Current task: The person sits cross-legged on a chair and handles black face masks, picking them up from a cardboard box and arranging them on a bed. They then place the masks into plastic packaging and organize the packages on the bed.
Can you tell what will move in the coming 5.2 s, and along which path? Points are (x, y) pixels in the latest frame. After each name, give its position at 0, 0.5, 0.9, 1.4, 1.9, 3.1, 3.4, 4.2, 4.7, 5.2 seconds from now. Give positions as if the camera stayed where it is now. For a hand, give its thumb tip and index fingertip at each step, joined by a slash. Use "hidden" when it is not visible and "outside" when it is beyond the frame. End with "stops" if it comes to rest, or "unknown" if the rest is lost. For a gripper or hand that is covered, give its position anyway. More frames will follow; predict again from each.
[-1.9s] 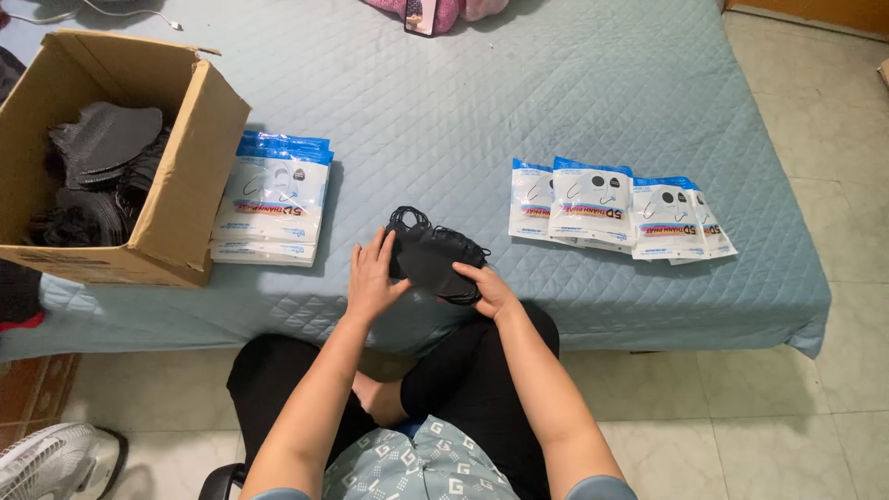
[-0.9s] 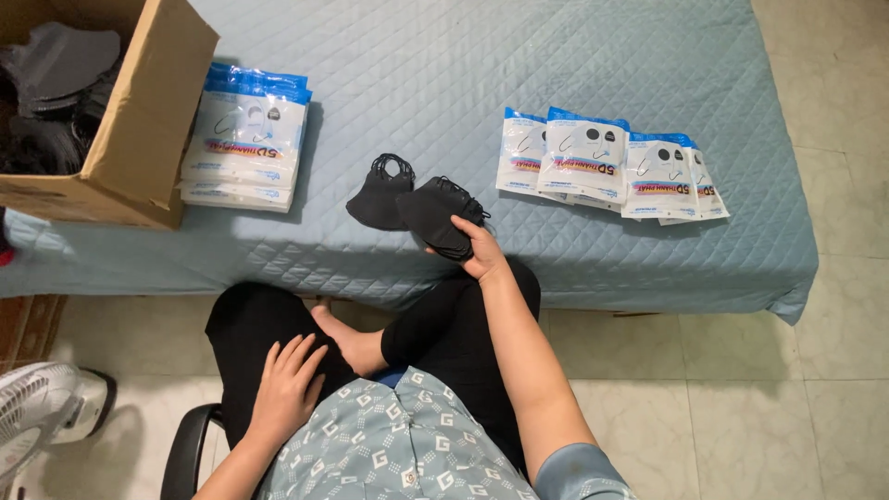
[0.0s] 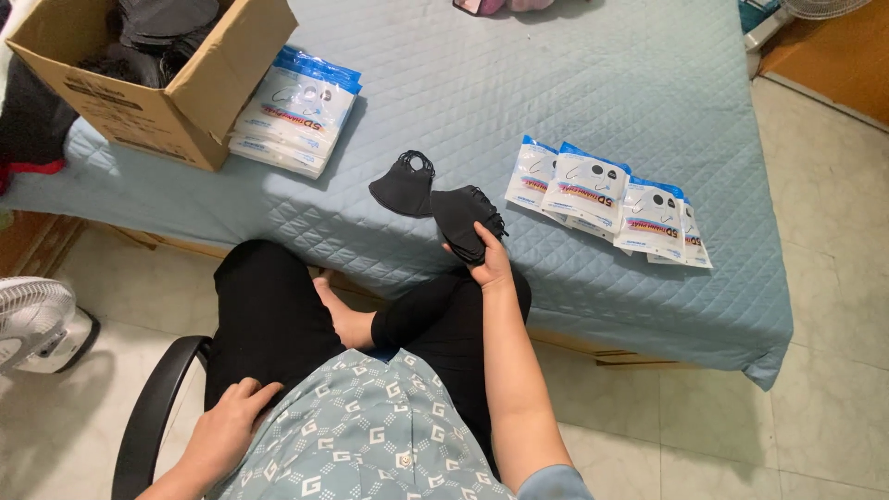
left hand: (273, 411)/(280, 386) (278, 396)/(274, 410) (300, 395)/(290, 392) (296, 386)/(293, 386) (299, 382)/(297, 385) (302, 386)/(308, 378) (298, 377)/(292, 395) (355, 321)/(339, 327) (437, 233)/(427, 207) (432, 222)/(433, 215)
right hand: (475, 223)/(465, 215) (483, 227)/(474, 218) (486, 227)/(476, 219) (487, 226)/(477, 217) (487, 226)/(477, 219) (486, 227)/(476, 220) (487, 228)/(477, 221) (478, 234)/(471, 227) (468, 242)/(462, 232) (470, 238)/(461, 231)

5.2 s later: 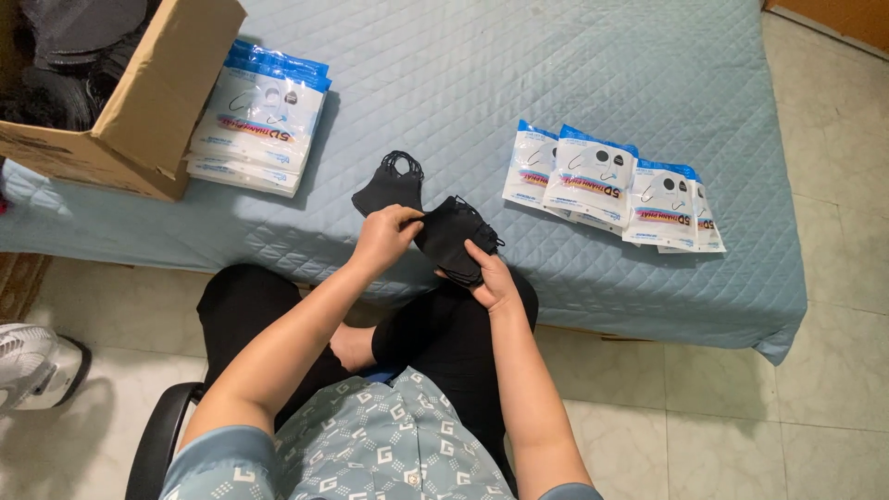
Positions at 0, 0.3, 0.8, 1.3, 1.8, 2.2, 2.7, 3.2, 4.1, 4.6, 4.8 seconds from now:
stack of black face masks: (456, 240) (475, 235) (475, 235) (461, 205) (458, 215) stops
black face mask: (450, 233) (409, 178) (396, 190) (390, 188) stops
left hand: (420, 226)/(421, 218) (381, 181)/(382, 169) (366, 196)/(366, 184) (363, 191)/(364, 179) (363, 189)/(364, 180) stops
right hand: (463, 241)/(453, 232) (481, 234)/(468, 229) (482, 234)/(469, 230) (471, 204)/(457, 202) (466, 213)/(455, 212) (466, 214)/(456, 212) (465, 213)/(454, 212) stops

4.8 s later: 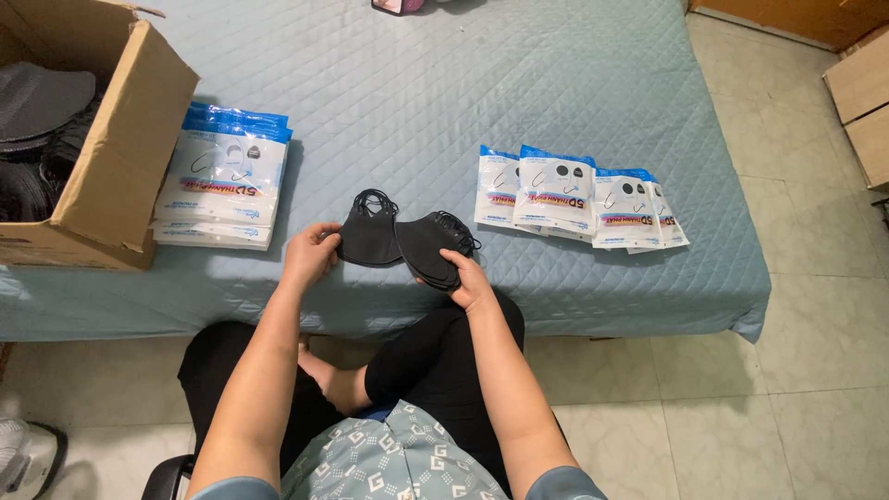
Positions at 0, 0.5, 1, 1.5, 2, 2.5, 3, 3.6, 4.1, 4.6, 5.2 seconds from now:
black face mask: hidden hidden hidden (413, 251) (359, 229) (357, 235) (354, 230) (354, 230) (354, 230) hidden hidden
black face mask: hidden hidden hidden hidden hidden hidden hidden hidden (426, 249) (364, 228) (364, 231)
left hand: (337, 238)/(339, 230) (336, 239)/(338, 228) (382, 235)/(376, 223) (388, 244)/(389, 238) (341, 237)/(341, 228) (342, 241)/(343, 228) (340, 240)/(338, 226) (398, 247)/(390, 232) (393, 247)/(395, 241) (332, 234)/(333, 226) (328, 253)/(327, 239)
right hand: (437, 251)/(430, 245) (432, 255)/(428, 244) (426, 263)/(426, 243) (431, 254)/(430, 241) (447, 241)/(439, 239) (451, 241)/(440, 241) (444, 242)/(434, 240) (434, 252)/(431, 237) (434, 247)/(427, 242) (457, 232)/(443, 235) (456, 233)/(442, 236)

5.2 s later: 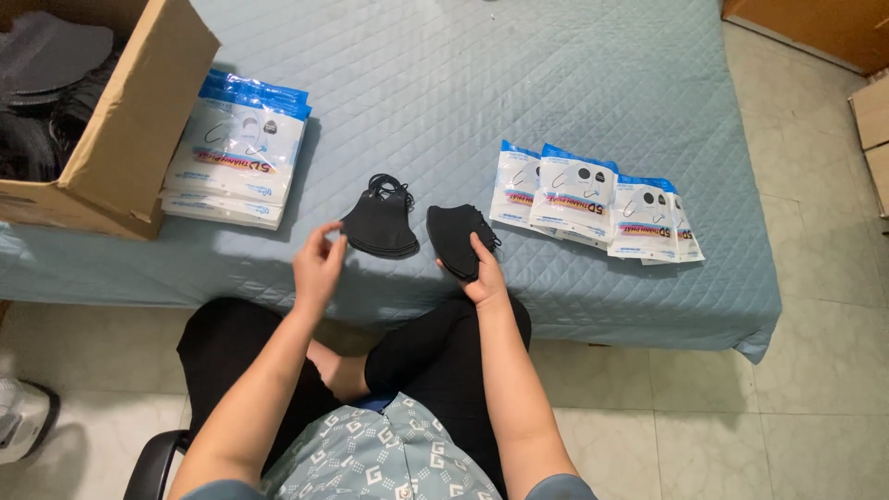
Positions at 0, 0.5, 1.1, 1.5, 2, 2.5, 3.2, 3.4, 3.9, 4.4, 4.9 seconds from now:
stack of black face masks: (460, 239) (456, 240) (458, 241) (453, 243) (441, 250) (445, 253) (462, 242) (461, 244) (449, 246) (442, 249) (442, 251)
black face mask: hidden hidden hidden hidden hidden (440, 253) (384, 221) (383, 223) (376, 218) stops
left hand: (340, 240)/(340, 225) (352, 350)/(341, 357) (348, 343)/(331, 350) (379, 344)/(360, 357) (395, 262)/(393, 250) (407, 244)/(404, 241) (353, 223)/(354, 211) (352, 224)/(353, 212) (353, 224)/(348, 210) (397, 233)/(391, 214) (405, 245)/(405, 237)
right hand: (471, 230)/(456, 232) (469, 229)/(453, 232) (469, 231)/(454, 232) (471, 233)/(455, 231) (455, 246)/(443, 240) (452, 250)/(445, 239) (476, 232)/(461, 233) (478, 235)/(463, 235) (469, 246)/(451, 242) (453, 249)/(443, 241) (452, 250)/(443, 243)

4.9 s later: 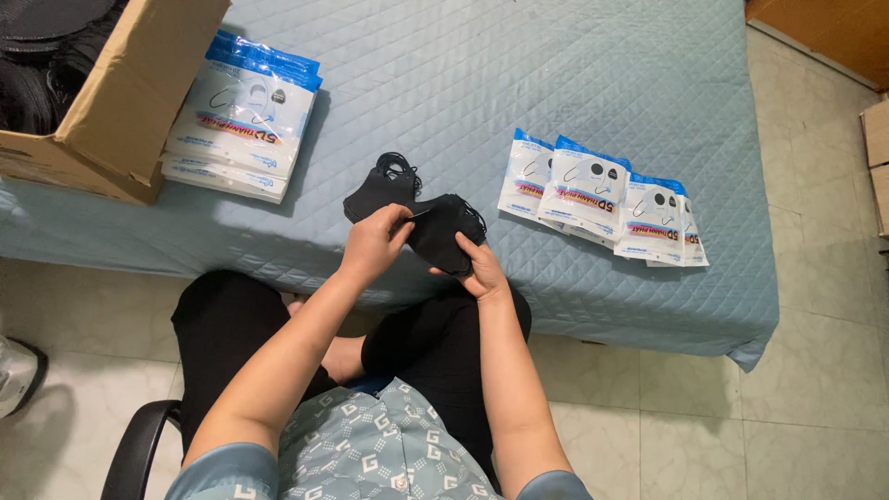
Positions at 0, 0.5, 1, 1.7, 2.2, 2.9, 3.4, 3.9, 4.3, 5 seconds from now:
stack of black face masks: (446, 235) (466, 223) (467, 222) (459, 227) (446, 234) (446, 235) (446, 236) (456, 245) (456, 232) (469, 217)
black face mask: (443, 228) (398, 175) (389, 199) (382, 194) (382, 194) (382, 194) (382, 194) hidden hidden hidden
black face mask: hidden hidden hidden hidden hidden hidden (441, 225) (426, 212) (410, 178) (388, 203)
left hand: (410, 226)/(410, 218) (361, 179)/(360, 171) (355, 201)/(356, 189) (353, 198)/(346, 180) (411, 222)/(405, 199) (412, 222)/(413, 206) (408, 221)/(409, 217) (393, 204)/(393, 196) (369, 179)/(368, 174) (356, 202)/(356, 190)
right hand: (456, 235)/(447, 227) (470, 226)/(466, 221) (472, 225)/(469, 220) (464, 232)/(462, 224) (451, 241)/(448, 229) (451, 241)/(447, 230) (456, 234)/(450, 226) (457, 237)/(454, 230) (456, 235)/(457, 229) (479, 226)/(481, 219)

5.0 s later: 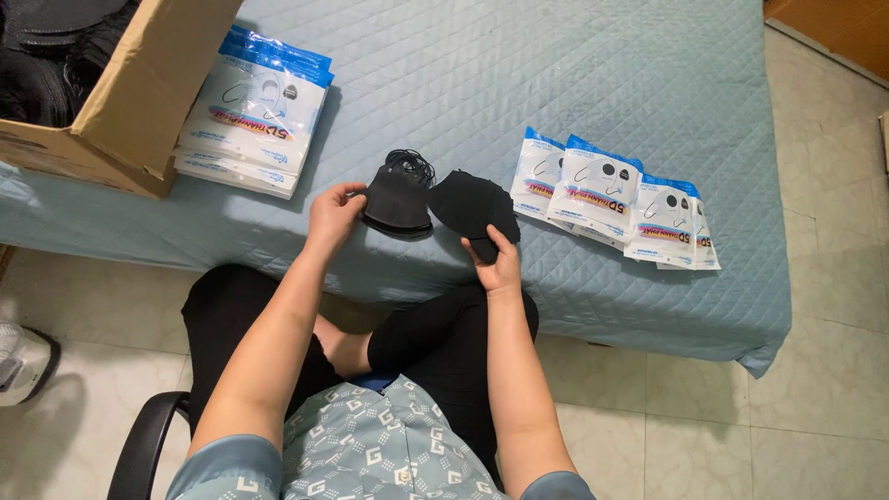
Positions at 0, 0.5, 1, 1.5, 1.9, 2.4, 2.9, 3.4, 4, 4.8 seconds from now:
stack of black face masks: (476, 215) (469, 223) (477, 219) (477, 215) (473, 216) (463, 225) (458, 256) (452, 236) (454, 232) (481, 221)
black face mask: (468, 203) (442, 212) (424, 181) (391, 197) stops
black face mask: hidden hidden hidden (471, 204) (466, 207) (454, 214) (462, 227) (449, 231) (451, 228) (411, 177)
left hand: (364, 199)/(364, 186) (407, 214)/(407, 211) (385, 179)/(385, 174) (358, 197)/(362, 189) (360, 198)/(360, 185) (415, 218)/(414, 206) (423, 216)/(428, 207) (415, 220)/(417, 210) (423, 226)/(427, 206) (378, 178)/(380, 167)
right hand: (486, 225)/(489, 217) (476, 226)/(473, 217) (487, 219)/(479, 216) (492, 222)/(487, 218) (486, 226)/(484, 218) (471, 232)/(468, 223) (493, 215)/(457, 216) (477, 223)/(448, 224) (470, 226)/(453, 221) (501, 217)/(485, 213)

